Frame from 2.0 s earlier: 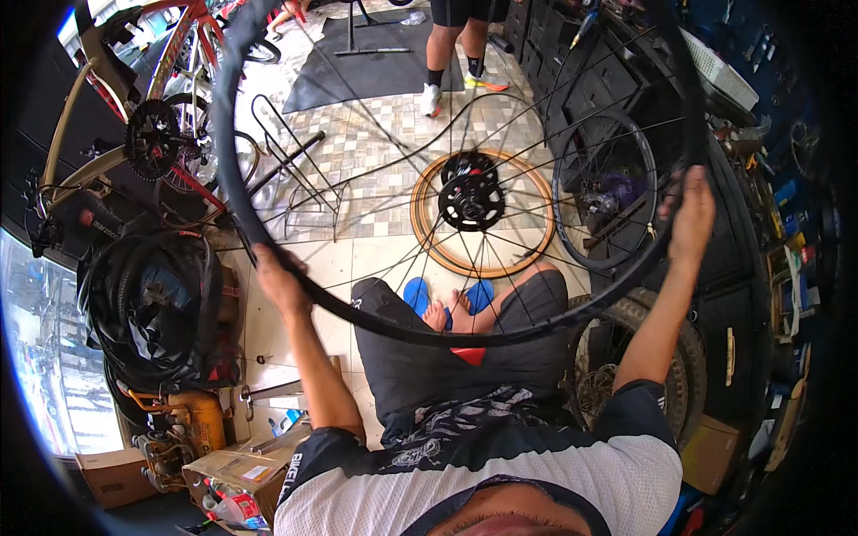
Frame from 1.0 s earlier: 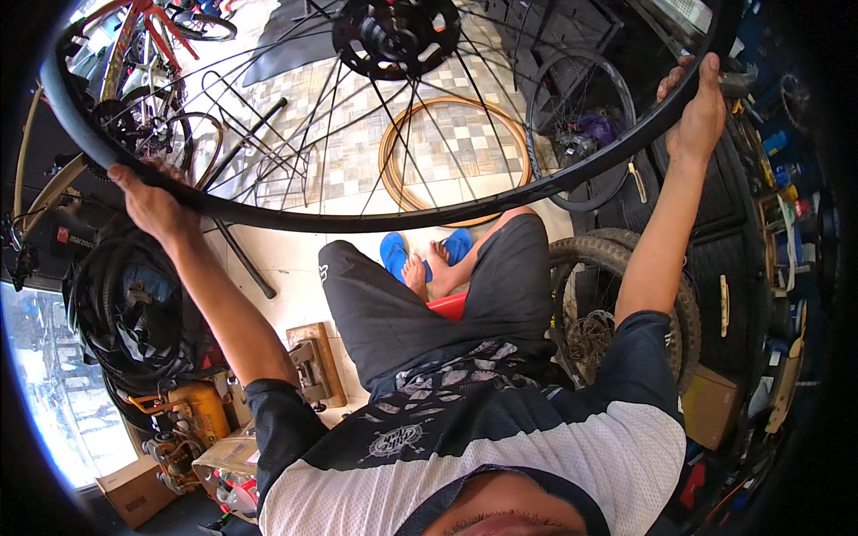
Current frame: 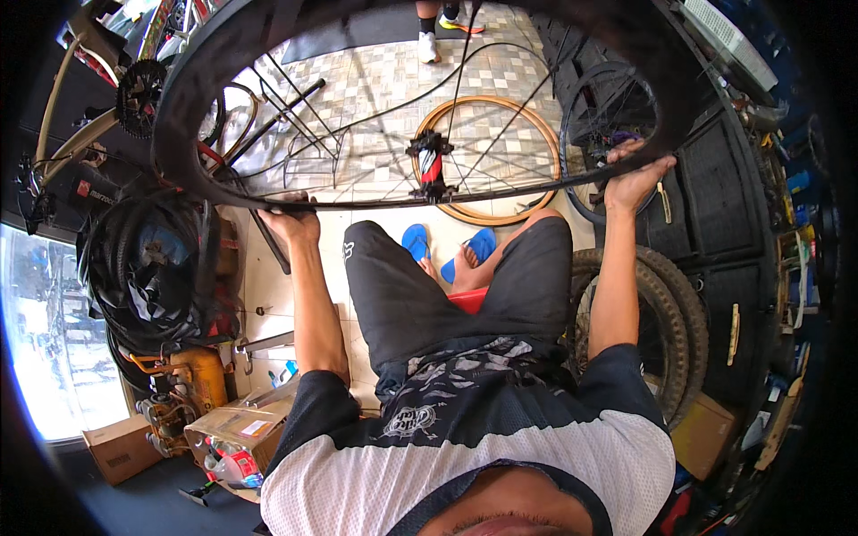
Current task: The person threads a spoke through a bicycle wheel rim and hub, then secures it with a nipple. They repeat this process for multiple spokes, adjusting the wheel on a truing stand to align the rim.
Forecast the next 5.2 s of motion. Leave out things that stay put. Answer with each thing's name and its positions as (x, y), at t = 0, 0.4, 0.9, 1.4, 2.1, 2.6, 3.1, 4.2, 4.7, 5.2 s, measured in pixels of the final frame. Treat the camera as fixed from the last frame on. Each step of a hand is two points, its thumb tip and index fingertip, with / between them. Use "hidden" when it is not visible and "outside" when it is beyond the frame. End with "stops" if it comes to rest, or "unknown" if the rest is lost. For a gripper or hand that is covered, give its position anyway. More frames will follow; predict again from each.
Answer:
black bicycle wheel with red and black hub: (429, 154) (433, 203) (444, 161) (379, 172) (313, 236) (333, 201) (394, 170) (455, 218) (445, 217) (453, 220)
left hand: (251, 207)/(284, 200) (277, 213)/(301, 209) (321, 155)/(303, 149) (322, 168)/(301, 163) (244, 219)/(231, 220) (293, 189)/(278, 192) (362, 184)/(352, 175) (453, 190)/(452, 184) (437, 179)/(436, 180) (443, 171)/(440, 175)
right hand: (678, 162)/(634, 144) (660, 178)/(634, 146) (595, 135)/(572, 146) (486, 123)/(493, 126) (442, 234)/(447, 231) (449, 212)/(450, 209) (467, 152)/(467, 147) (463, 190)/(472, 188) (693, 184)/(707, 174) unknown

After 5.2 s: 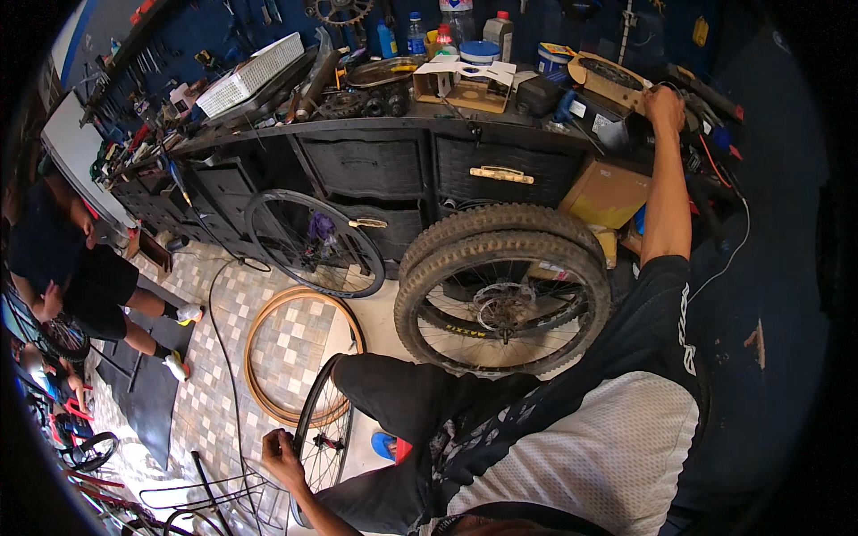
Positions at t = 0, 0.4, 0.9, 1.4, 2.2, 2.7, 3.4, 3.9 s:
black bicycle wheel with red and black hub: (324, 440) (293, 474) stops
loose thin black spoke: hidden hidden (294, 431) (277, 418) (258, 423) (256, 421) (245, 412) (248, 412)
left hand: (281, 432)/(285, 434) (286, 428)/(278, 424) (303, 449)/(300, 449) (292, 467)/(294, 465) (290, 482)/(286, 478) (293, 475)/(291, 469) (296, 473)/(293, 469) (298, 471)/(293, 468)
right hand: (648, 91)/(654, 91) (537, 48)/(539, 41) (304, 447)/(288, 442) (285, 456)/(276, 455) (264, 462)/(254, 459) (268, 469)/(263, 467) (264, 464)/(255, 461) (269, 469)/(260, 470)

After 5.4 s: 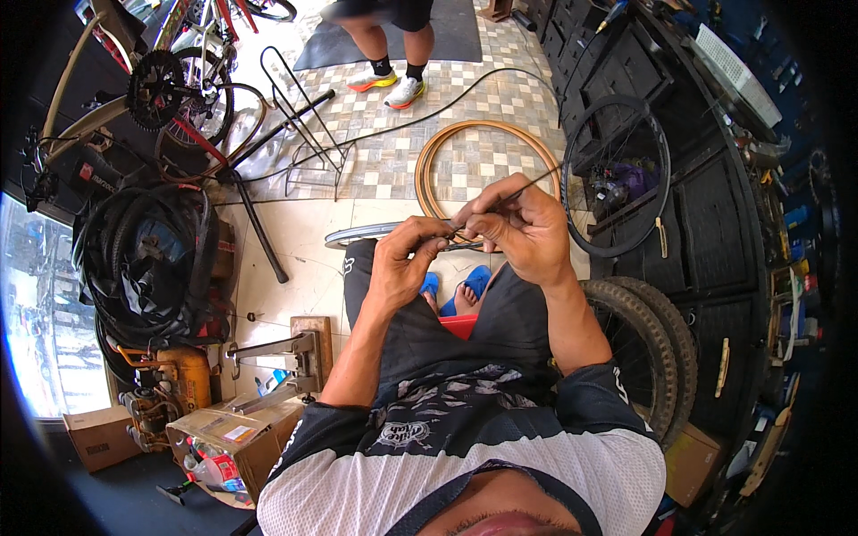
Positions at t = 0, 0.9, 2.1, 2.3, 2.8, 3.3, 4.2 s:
black bicycle wheel with red and black hub: (436, 234) (436, 234) (436, 188) (435, 134) (490, 73) (486, 69) (469, 116)
loose thin black spoke: (543, 177) (526, 158) hidden hidden hidden hidden hidden
left hand: (441, 243)/(445, 233) (468, 236)/(451, 231) (304, 199)/(291, 207) (299, 195)/(311, 201) (232, 116)/(274, 129) (224, 107)/(255, 119) (271, 141)/(281, 163)
right hand: (472, 216)/(473, 211) (490, 186)/(493, 176) (489, 129)/(505, 113) (631, 62)/(629, 52) (689, 112)/(665, 117) (693, 119)/(669, 122) (675, 108)/(661, 120)

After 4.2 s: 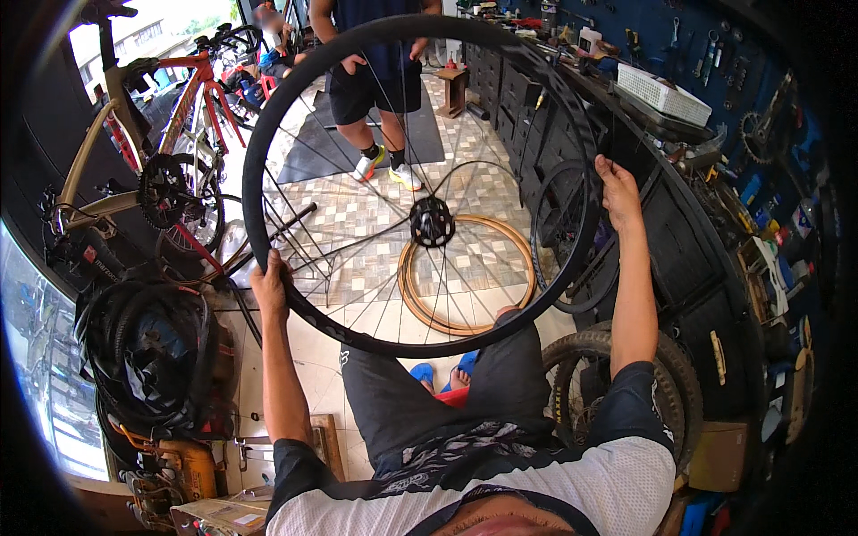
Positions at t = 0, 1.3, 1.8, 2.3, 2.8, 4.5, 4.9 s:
black bicycle wheel with red and black hub: (430, 214) (426, 302) (432, 330) (432, 328) stops
loose thin black spoke: hidden (497, 237) (479, 287) (445, 287) (420, 334) (421, 337) (418, 330)
left hand: (272, 248)/(281, 267) (348, 306)/(335, 290) (383, 332)/(374, 324) (421, 316)/(416, 314) (429, 330)/(432, 309) (432, 333)/(441, 313) (437, 324)/(438, 310)
right hand: (598, 156)/(592, 171) (520, 269)/(526, 248) (505, 310)/(508, 297) (475, 306)/(478, 297) (455, 328)/(449, 310) stops

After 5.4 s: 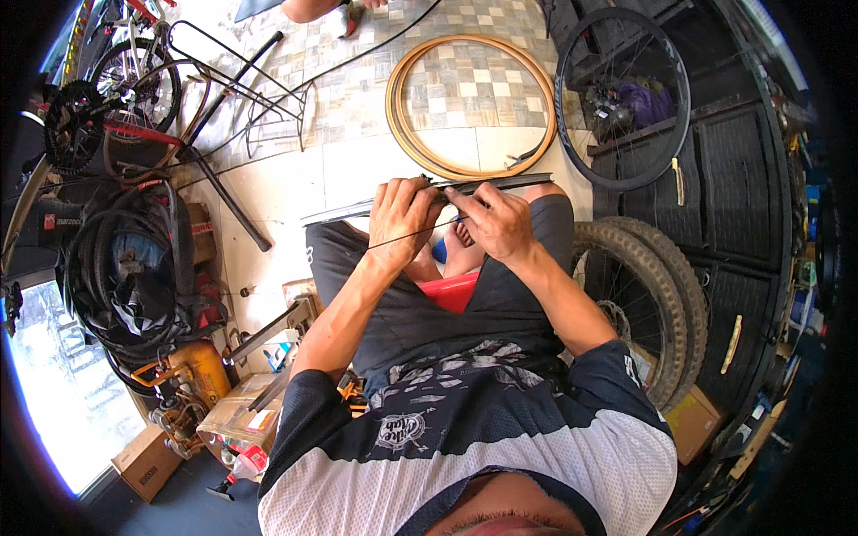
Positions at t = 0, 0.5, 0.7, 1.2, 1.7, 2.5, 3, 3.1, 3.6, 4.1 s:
black bicycle wheel with red and black hub: (432, 193) (431, 193) (430, 192) (426, 190) (427, 188) (426, 191) (422, 185) (420, 185) (417, 179) (421, 176)
loose thin black spoke: (418, 233) (407, 240) (406, 242) (421, 238) (418, 240) (506, 171) (564, 171) (537, 176) (418, 232) (430, 231)
left hand: (437, 206)/(435, 191) (423, 216)/(437, 190) (425, 217)/(433, 195) (433, 214)/(433, 198) (428, 220)/(433, 200) (429, 219)/(434, 205) (435, 225)/(442, 215) (437, 228)/(443, 217) (446, 228)/(445, 219) (445, 226)/(445, 205)
right hand: (463, 210)/(448, 191) (457, 215)/(450, 187) (456, 219)/(452, 192) (460, 222)/(455, 202) (456, 215)/(451, 199) (508, 177)/(498, 163) (499, 191)/(498, 176) (505, 189)/(501, 176) (487, 212)/(472, 198) (482, 222)/(481, 203)

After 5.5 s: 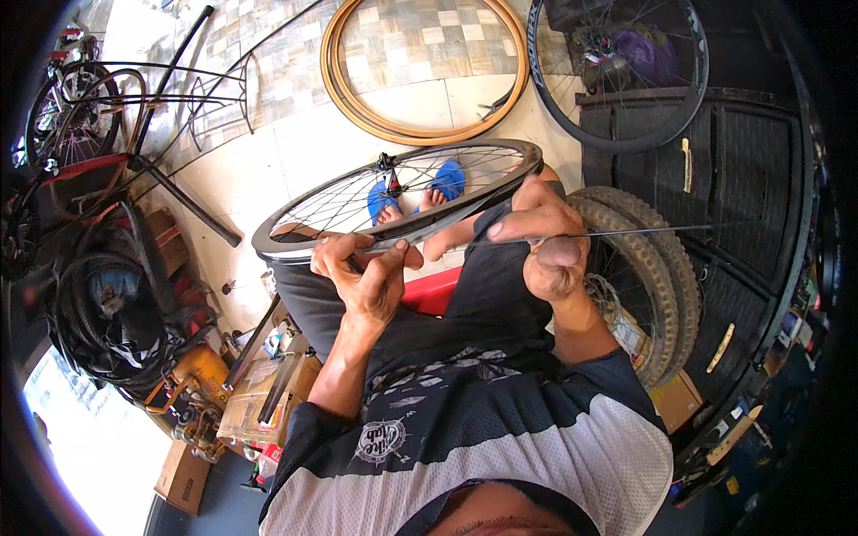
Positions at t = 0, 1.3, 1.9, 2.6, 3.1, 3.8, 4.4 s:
black bicycle wheel with red and black hub: (394, 192) (392, 203) (389, 210) (401, 211) (397, 215) stops
loose thin black spoke: (576, 236) (529, 260) (526, 238) (499, 198) (501, 208) (496, 205) (492, 217)
left hand: (401, 247)/(401, 250) (401, 244)/(396, 243) (399, 242)/(397, 227) (401, 203)/(416, 192) (407, 203)/(415, 195) stops
right hand: (552, 256)/(494, 222) (445, 246)/(452, 234) (450, 233)/(455, 218) (433, 219)/(453, 204) (431, 224)/(454, 207) (433, 226)/(451, 206) (443, 229)/(440, 217)

